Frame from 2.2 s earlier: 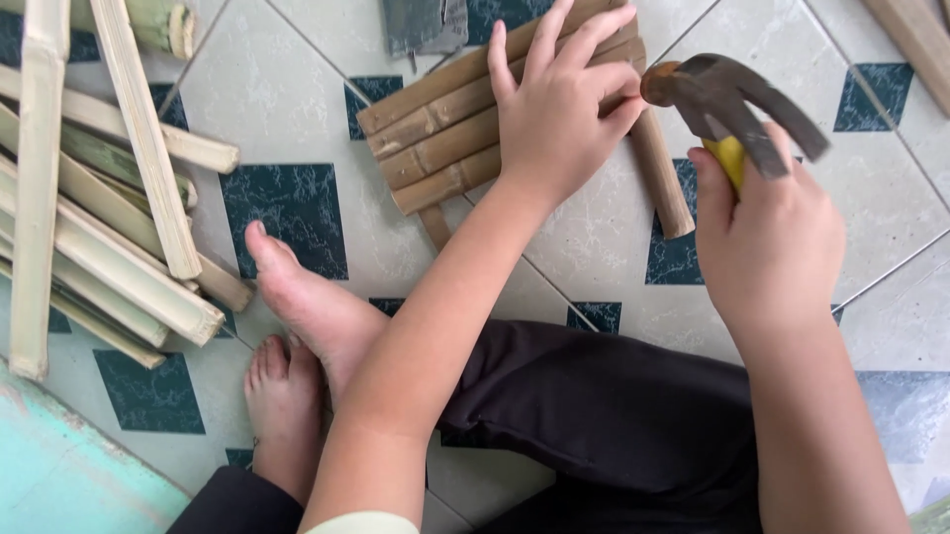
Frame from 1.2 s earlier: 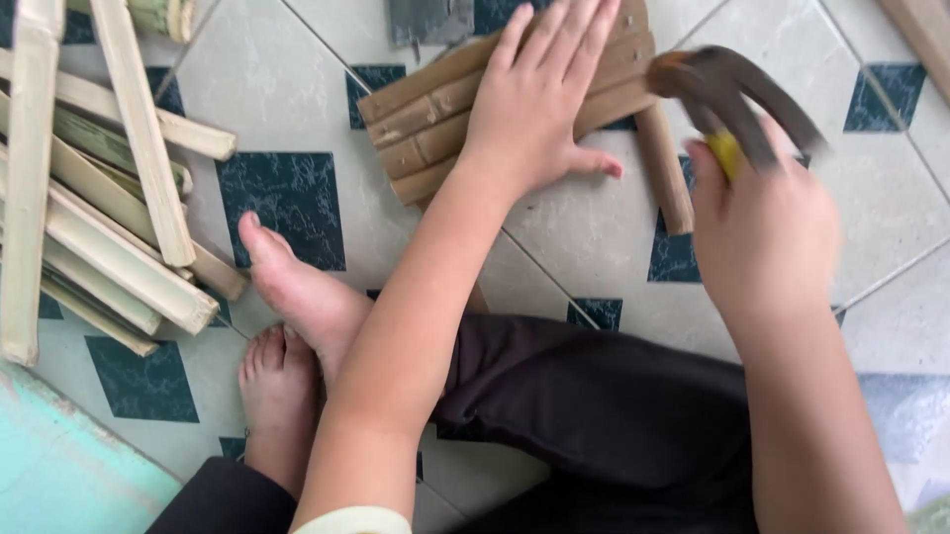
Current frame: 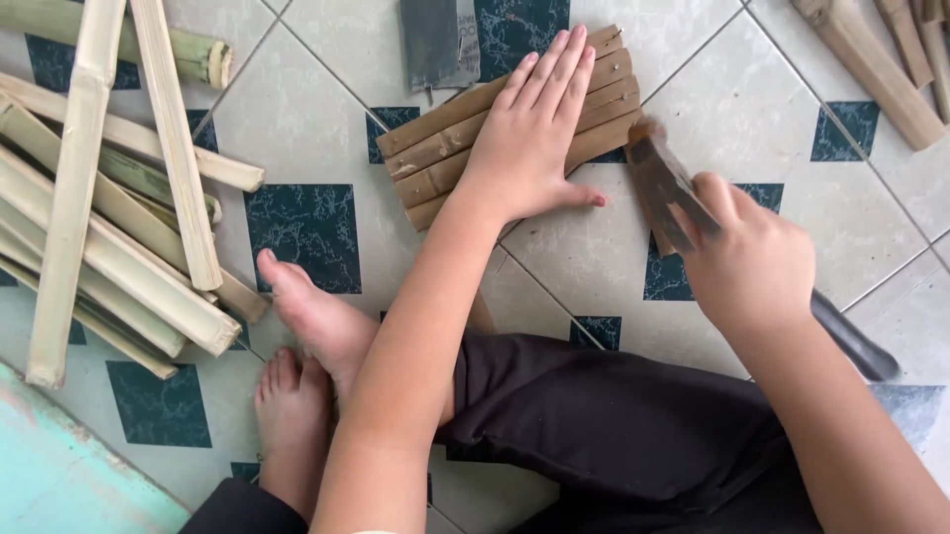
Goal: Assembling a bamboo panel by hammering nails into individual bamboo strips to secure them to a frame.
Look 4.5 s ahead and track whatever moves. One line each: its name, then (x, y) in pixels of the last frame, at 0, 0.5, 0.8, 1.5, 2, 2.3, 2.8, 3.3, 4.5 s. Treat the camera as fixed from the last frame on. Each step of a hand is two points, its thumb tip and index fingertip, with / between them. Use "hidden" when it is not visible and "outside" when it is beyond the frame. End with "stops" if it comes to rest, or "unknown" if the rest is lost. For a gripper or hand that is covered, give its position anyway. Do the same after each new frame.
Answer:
claw hammer with yellow and black handle: (705, 237) (801, 242) (763, 228) (714, 211) (714, 208) (695, 186) (699, 180) (694, 178) (778, 119)
left hand: (613, 203)/(592, 50) (606, 199)/(592, 52) (602, 136)/(592, 54) (585, 122)/(592, 53) (585, 118)/(593, 52) (583, 119)/(593, 51) (574, 123)/(589, 57) (572, 118)/(585, 50) (607, 160)/(605, 55)
right hand: (686, 205)/(707, 204) (736, 207)/(745, 208) (707, 192)/(722, 186) (689, 204)/(692, 199) (687, 204)/(701, 206) (664, 191)/(693, 174) (672, 183)/(688, 160) (661, 182)/(689, 163) (753, 114)/(780, 149)

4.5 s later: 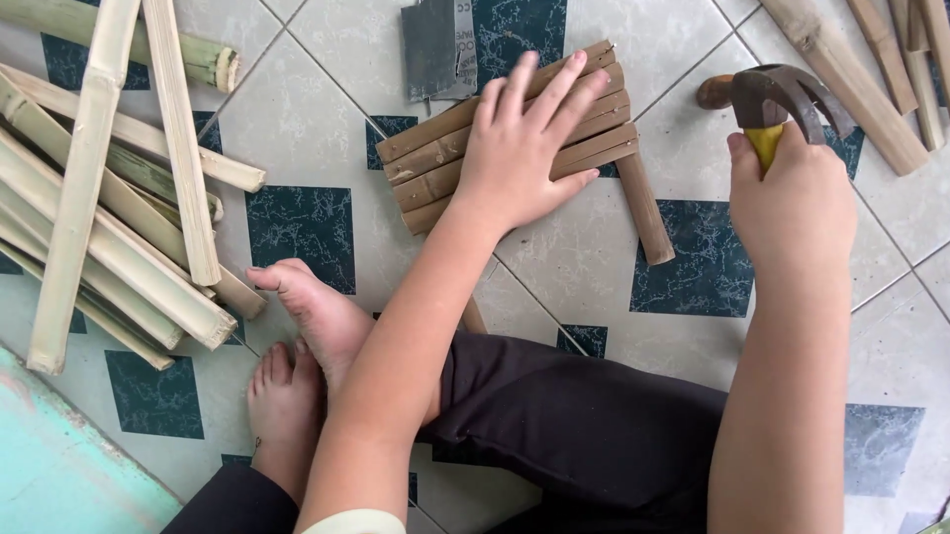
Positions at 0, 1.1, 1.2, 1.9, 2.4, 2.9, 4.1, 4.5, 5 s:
bamboo slat panel with two crosspieces: (509, 142) (562, 102) (567, 144) (557, 163) (579, 161) (606, 224) (632, 206) (623, 158) (627, 164)
left hand: (601, 176)/(600, 77) (615, 118)/(451, 11) (587, 108)/(503, 41) (567, 103)/(548, 73) (591, 157)/(588, 68) (601, 261)/(603, 208) (629, 228)/(634, 185) (644, 169)/(637, 104) (636, 165)/(612, 129)
right hand: (741, 138)/(767, 173) (631, 118)/(581, 89) (632, 115)/(598, 104) (630, 105)/(604, 120) (637, 158)/(627, 163) (639, 255)/(631, 216) (662, 201)/(654, 181) (674, 160)/(661, 172) (672, 164)/(685, 220)

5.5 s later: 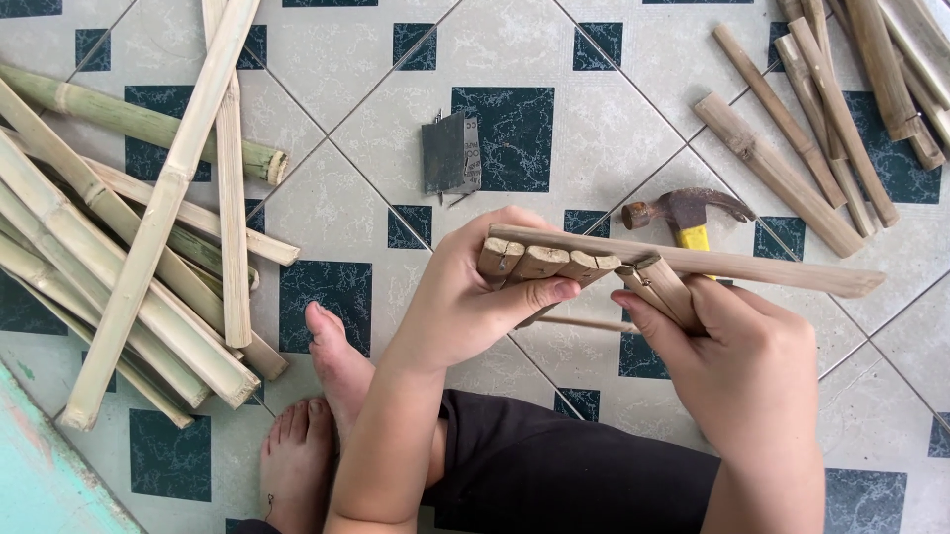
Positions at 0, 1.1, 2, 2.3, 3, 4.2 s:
bamboo slat panel with two crosspieces: (582, 270) (555, 273) (569, 282) (581, 292) (552, 265) (587, 302)
left hand: (578, 291)/(567, 259) (557, 276)/(546, 253) (576, 301)/(567, 268) (583, 276)/(565, 233) (550, 278)/(535, 248) (608, 243)/(585, 221)
right hand: (630, 302)/(723, 355) (599, 295)/(654, 337) (640, 333)/(719, 381) (633, 290)/(622, 335) (605, 298)/(610, 353) (655, 245)/(634, 288)

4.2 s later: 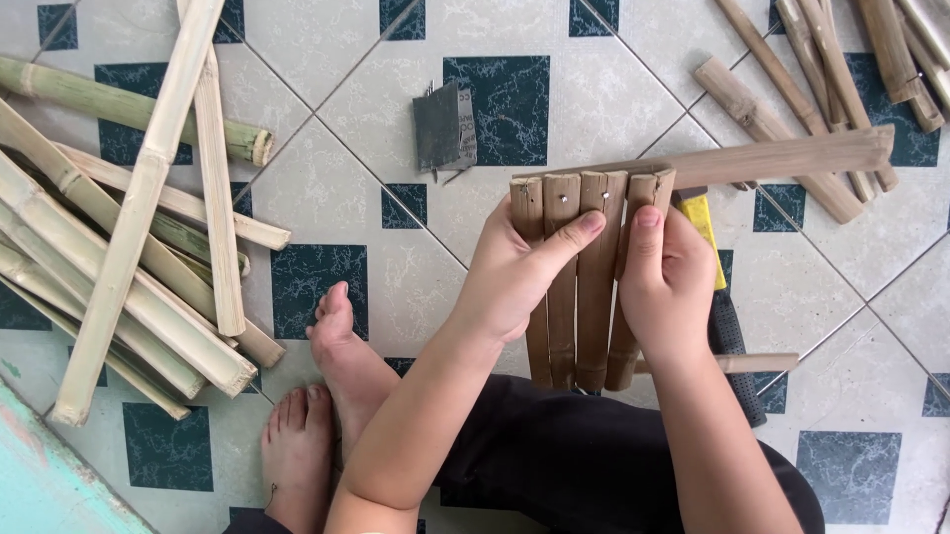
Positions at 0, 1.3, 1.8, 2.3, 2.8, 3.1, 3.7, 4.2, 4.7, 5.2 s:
claw hammer with yellow and black handle: (704, 245) (695, 219) (767, 197) (632, 193) (635, 201) (613, 201) (605, 203) (607, 202) (612, 203) (656, 200)
bamboo slat panel with two crosspieces: (591, 274) (543, 258) stops
left hand: (614, 210)/(588, 189) (547, 186)/(494, 174) (578, 208)/(521, 154) (562, 200)/(517, 159) (562, 198)/(514, 161) (560, 197)/(514, 159) (591, 225)/(518, 162) stops
right hand: (659, 212)/(638, 258) (659, 218)/(708, 225) (749, 216)/(770, 210) (607, 182)/(628, 163) (608, 182)/(633, 180) (595, 184)/(620, 183) (588, 190)/(609, 183) (599, 188)/(617, 182) (604, 187)/(623, 184) (635, 181)/(655, 187)

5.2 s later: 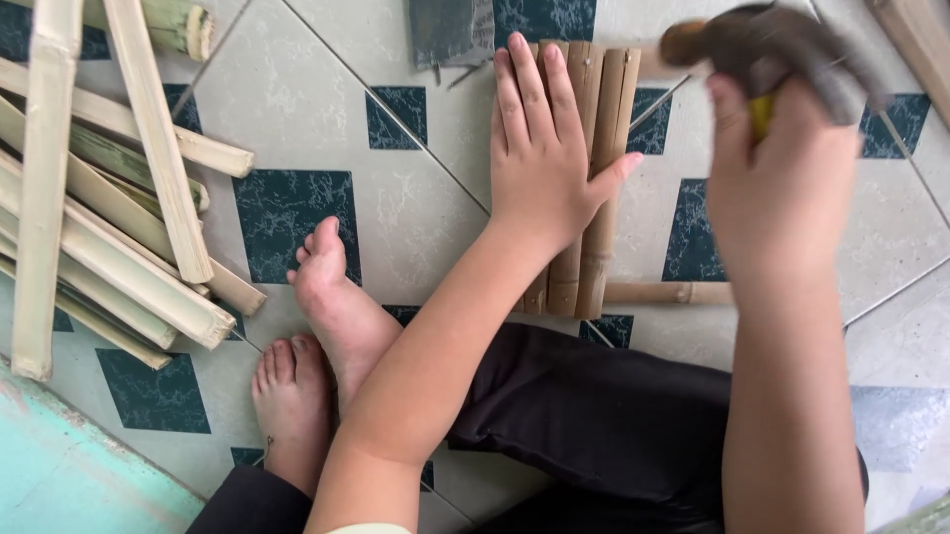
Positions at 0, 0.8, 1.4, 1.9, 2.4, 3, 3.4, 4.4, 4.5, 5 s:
claw hammer with yellow and black handle: (764, 113) (907, 85) (845, 158) (881, 118) stops
bamboo slat panel with two crosspieces: (576, 181) (577, 182) (575, 179) (575, 181) (571, 173) (528, 89) (517, 33) (568, 41) (581, 41) (651, 115)
left hand: (642, 153)/(548, 54) (638, 167)/(556, 70) (635, 160)/(556, 70) (591, 147)/(555, 64) (559, 97)/(518, 66) (498, 48)/(474, 4) (417, 42)/outside (520, 104)/(517, 26) (546, 110)/(545, 53) (358, 66)/outside
right hand: (722, 82)/(750, 91) (888, 42)/(885, 81) (849, 76)/(867, 87) (609, 147)/(627, 134) (608, 141)/(617, 131) (777, 48)/(788, 34) (764, 50)/(712, 38) (819, 20)/(755, 17) (847, 10)/(762, 2) outside/(830, 57)

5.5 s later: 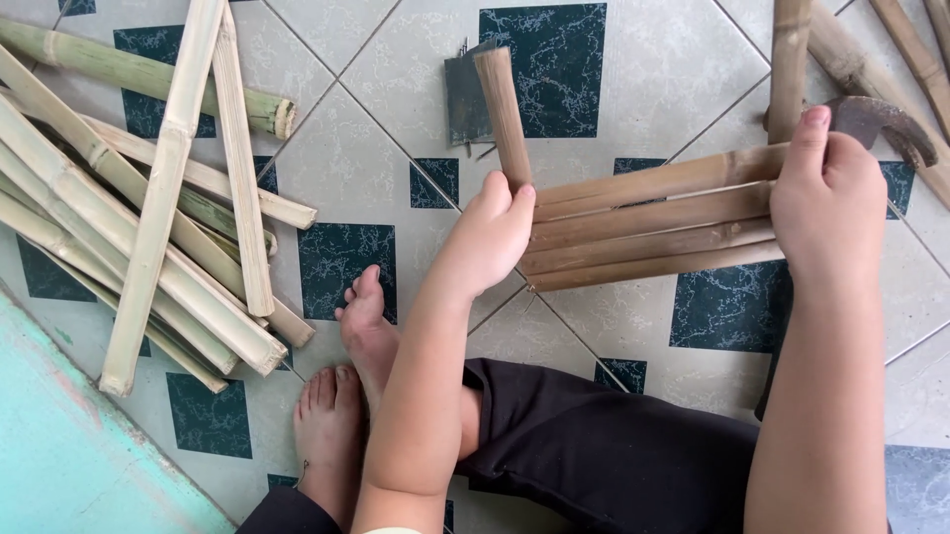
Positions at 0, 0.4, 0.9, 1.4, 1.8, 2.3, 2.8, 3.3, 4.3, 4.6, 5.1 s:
bamboo slat panel with two crosspieces: (653, 220) (644, 247) (651, 227) (621, 283) (611, 293) (614, 292) (608, 299) stops
folded gray sandpaper holding nails: (469, 98) (469, 98) (469, 98) (469, 98) (469, 98) (490, 69) (496, 77) (467, 104) (452, 98) stops
left hand: (526, 182)/(523, 211) (534, 194)/(513, 195) (568, 155)/(527, 112) (538, 217)/(498, 204) (516, 199)/(503, 203) (474, 145)/(469, 122) (465, 136)/(496, 62) (441, 152)/(453, 115) (423, 107)/(451, 111) (448, 125)/(456, 110) (446, 137)/(449, 129)
right hand: (819, 110)/(811, 191) (778, 165)/(769, 256) (759, 191)/(759, 277) (707, 244)/(747, 310) (707, 221)/(751, 275) (729, 222)/(750, 246) (726, 236)/(738, 270) (725, 240)/(737, 278) (685, 215)/(715, 241) stops

